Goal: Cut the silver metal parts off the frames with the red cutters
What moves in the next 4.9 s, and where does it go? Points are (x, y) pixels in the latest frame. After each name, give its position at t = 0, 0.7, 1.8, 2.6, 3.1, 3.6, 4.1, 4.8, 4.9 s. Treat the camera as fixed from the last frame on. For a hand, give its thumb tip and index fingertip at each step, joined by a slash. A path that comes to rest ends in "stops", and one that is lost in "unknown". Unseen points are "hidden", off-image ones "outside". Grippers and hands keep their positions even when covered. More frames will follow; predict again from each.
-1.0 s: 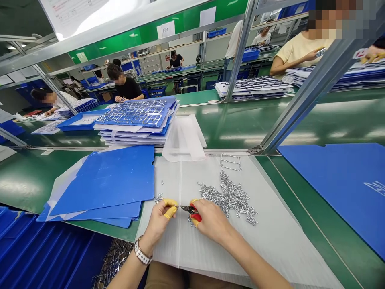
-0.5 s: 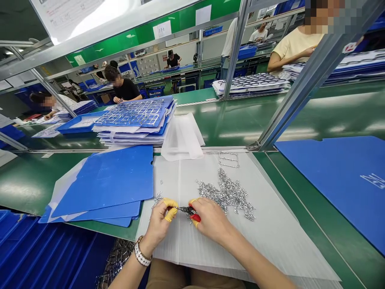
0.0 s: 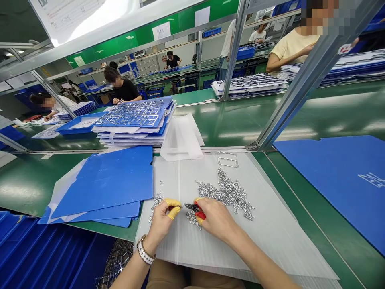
red-handled cutters: (197, 210) (199, 213) (196, 213) (203, 212) (165, 216) (161, 215) (173, 214) (176, 204) (178, 204)
left hand: (179, 207)/(181, 206) (186, 208)/(188, 208) (164, 211)/(166, 214) (183, 206)/(186, 211) (144, 211)/(148, 209) (153, 221)/(155, 220) (150, 215)/(154, 219) (165, 211)/(165, 210) (164, 207)/(163, 206)
right hand: (202, 212)/(197, 210) (206, 214)/(203, 215) (195, 213)/(191, 207) (203, 214)/(198, 206) (169, 218)/(166, 213) (166, 216)/(162, 213) (177, 218)/(170, 214) (169, 211)/(169, 198) (169, 210)/(170, 196)

